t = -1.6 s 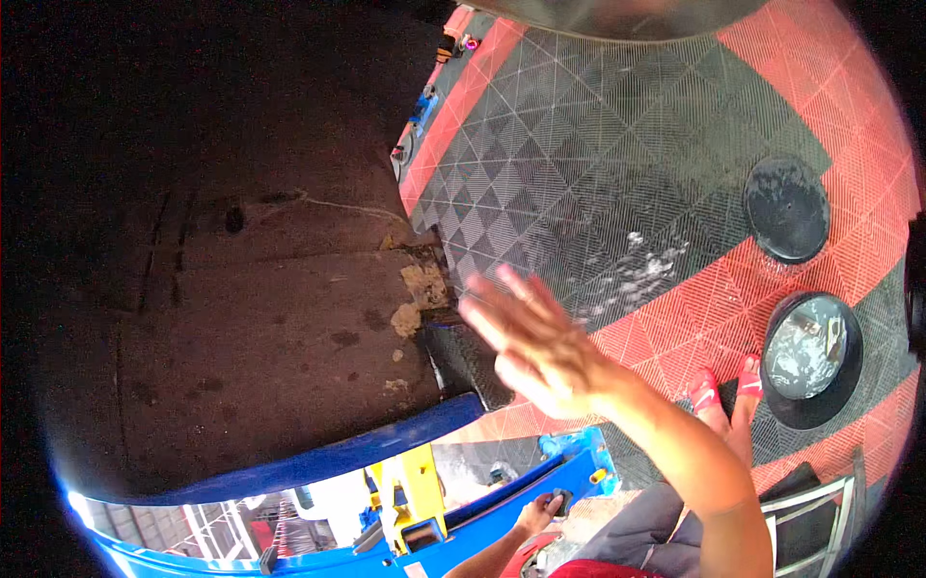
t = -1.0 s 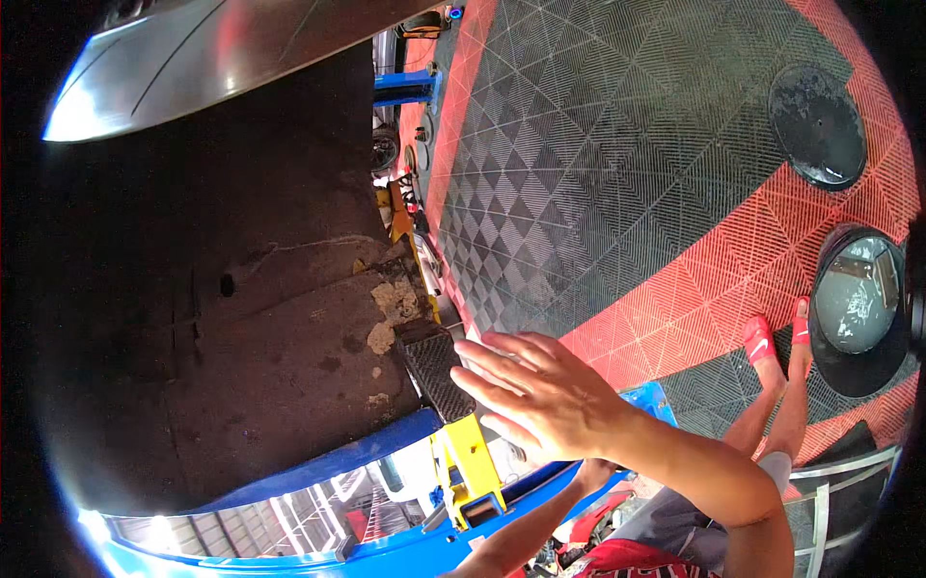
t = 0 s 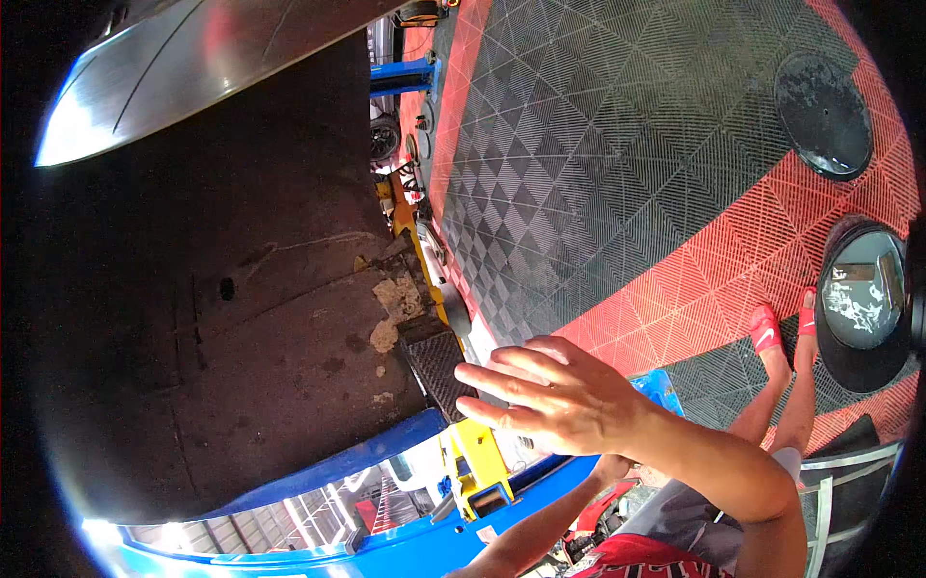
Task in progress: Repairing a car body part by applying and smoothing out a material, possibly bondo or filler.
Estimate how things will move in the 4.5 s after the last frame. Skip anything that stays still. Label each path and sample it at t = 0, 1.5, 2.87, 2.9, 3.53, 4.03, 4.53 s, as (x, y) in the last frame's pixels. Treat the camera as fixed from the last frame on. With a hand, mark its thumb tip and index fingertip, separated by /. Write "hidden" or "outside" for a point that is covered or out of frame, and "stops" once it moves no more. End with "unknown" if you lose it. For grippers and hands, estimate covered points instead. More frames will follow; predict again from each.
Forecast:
right hand: (513, 420)/(477, 396) (496, 400)/(493, 393) (507, 416)/(496, 401) (506, 425)/(493, 412) (521, 441)/(518, 435) (588, 424)/(587, 411) (645, 394)/(654, 372)

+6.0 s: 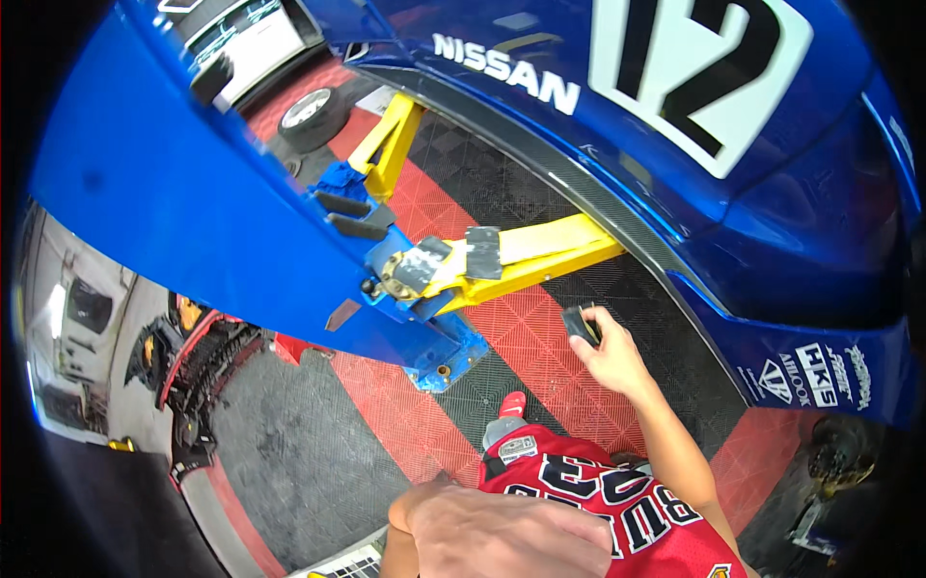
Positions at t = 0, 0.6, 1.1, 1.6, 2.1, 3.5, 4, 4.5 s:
brown sanding block: (590, 327) (466, 265) (434, 307) (514, 291) (515, 279) (722, 474) (736, 502) hidden
worn dark sandpaper piece: (577, 325) (446, 264) (435, 298) (452, 277) (453, 256) stops
gray sandpaper sheet with white streaks: (420, 264) (420, 264) (420, 264) (420, 264) (428, 253) (721, 458) (728, 476) (716, 455)
left hand: outside (304, 516)/(252, 503) (443, 322)/(432, 302) (442, 295)/(450, 279) (416, 264)/(405, 245) (714, 468)/(723, 446) (731, 471)/(732, 445) (721, 433)/(726, 445)
right hand: (576, 341)/(584, 323) (456, 278)/(464, 259) (446, 343)/(443, 306) (513, 289)/(514, 281) (516, 277)/(519, 273) (714, 483)/(734, 472) (736, 498)/(749, 491) (721, 475)/(734, 462)

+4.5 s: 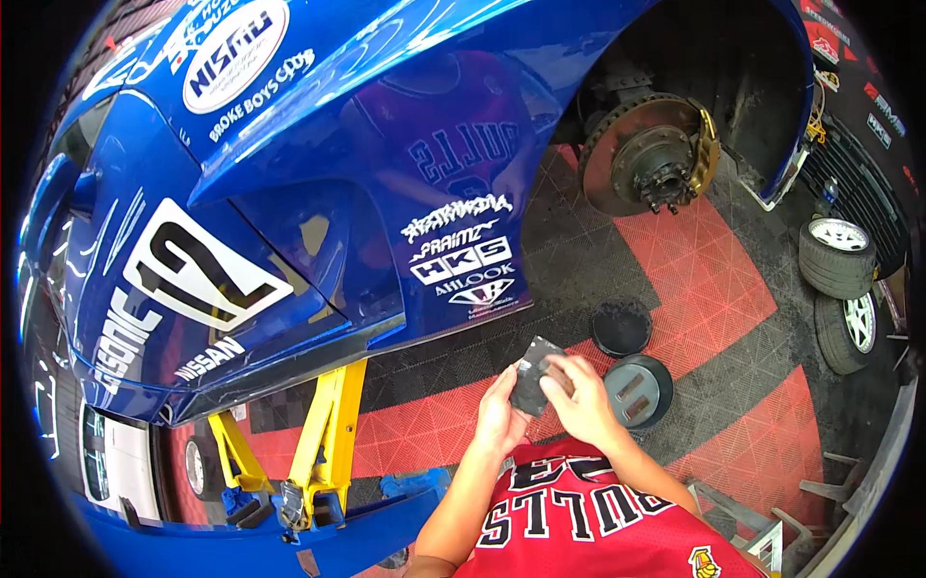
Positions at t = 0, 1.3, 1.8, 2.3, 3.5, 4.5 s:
brown sanding block: hidden (495, 422) (541, 387) (604, 363) hidden hidden
gray sandpaper sheet with white streaks: (535, 376) (486, 430) (535, 396) (599, 370) (616, 418) (597, 401)
left hand: (509, 367)/(533, 360) (477, 416)/(485, 399) (522, 380)/(530, 368) (587, 356)/(593, 347) (608, 423)/(599, 429) (568, 382)/(578, 387)
right hand: (545, 387)/(550, 362) (496, 424)/(500, 413) (541, 401)/(548, 379) (609, 371)/(612, 357) (616, 424)/(624, 417) (608, 400)/(606, 390)

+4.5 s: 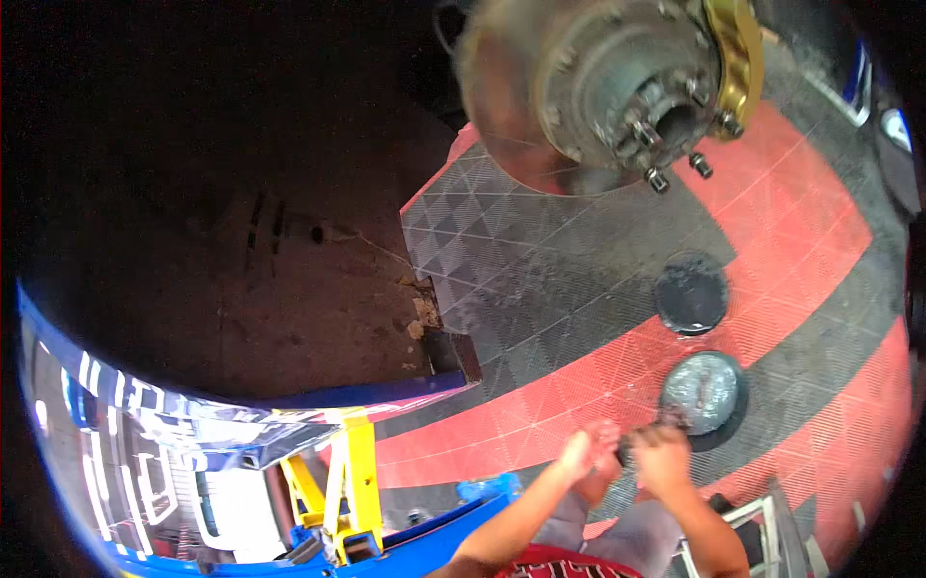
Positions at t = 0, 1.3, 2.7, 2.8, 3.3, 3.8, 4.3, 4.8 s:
gray sandpaper sheet with white streaks: (631, 447) (497, 342) (505, 341) (511, 347) (548, 332) (527, 358) (505, 382) (503, 382)
left hand: (596, 420)/(612, 422) (492, 375)/(507, 366) (481, 384)/(493, 374) (482, 386)/(494, 375) (478, 385)/(493, 371) (519, 387)/(516, 372) (504, 412)/(509, 404) (499, 415)/(504, 405)
right hand: (641, 450)/(640, 436) (492, 350)/(495, 350) (503, 352)/(506, 350) (501, 355)/(503, 352) (540, 335)/(544, 321) (537, 353)/(531, 329) (506, 367)/(501, 368) (511, 362)/(502, 369)

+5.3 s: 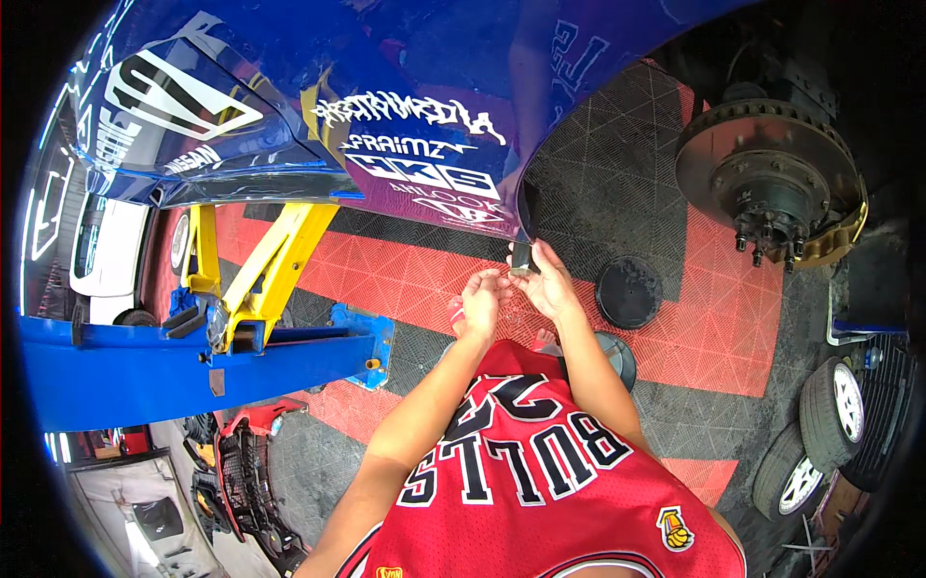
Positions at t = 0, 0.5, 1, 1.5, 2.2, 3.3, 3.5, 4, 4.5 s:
brown sanding block: (519, 257) (549, 252) hidden hidden hidden hidden hidden hidden hidden
gray sandpaper sheet with white streaks: (521, 253) (560, 236) (550, 223) (552, 222) (555, 213) (549, 222) (553, 213) (543, 231) (545, 213)
left hand: (490, 275)/(498, 272) (489, 274)/(496, 270) (486, 268)/(493, 265) (499, 263)/(508, 261) (507, 263)/(515, 263) (509, 271)/(517, 270) (508, 268)/(516, 266) (507, 272)/(517, 272) (500, 273)/(510, 270)
right hand: (539, 246)/(526, 240) (548, 240)/(569, 219) (545, 227)/(544, 225) (543, 221)/(545, 223) (544, 213)/(544, 216) (546, 220)/(545, 224) (547, 207)/(545, 211) (540, 230)/(542, 233) (538, 214)/(543, 218)

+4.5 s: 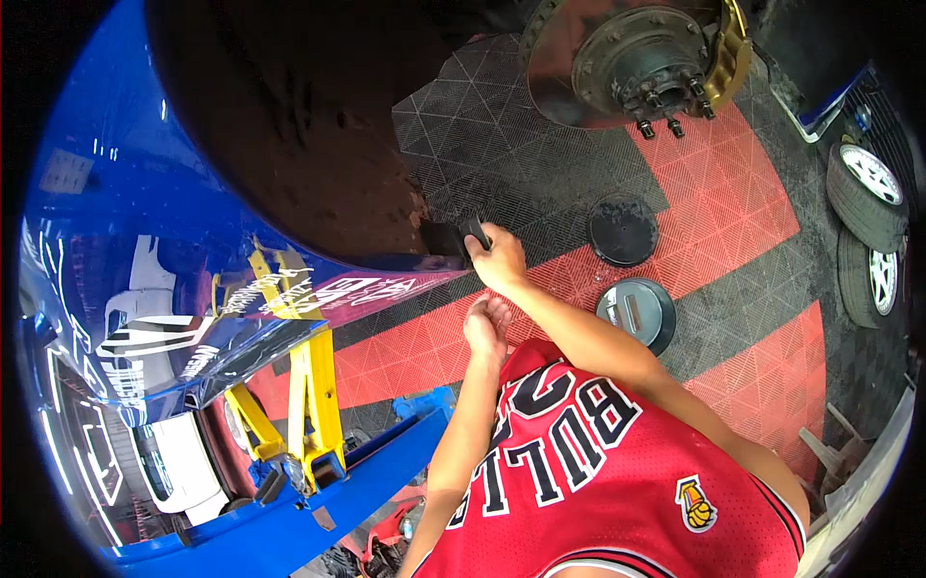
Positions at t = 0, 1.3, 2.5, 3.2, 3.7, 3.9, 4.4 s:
gray sandpaper sheet with white streaks: (476, 234) (478, 253) (496, 255) (490, 245) (482, 225) (484, 219) (489, 227)
left hand: (482, 303)/(489, 294) (447, 321)/(450, 314) (425, 382)/(429, 374) (470, 432)/(472, 428) (467, 421)/(470, 415) (471, 422)/(475, 418) (478, 429)/(481, 426)
right hand: (469, 239)/(478, 239) (474, 256)/(480, 253) (488, 260)/(489, 260) (483, 247)/(485, 248) (471, 226)/(471, 222) stops

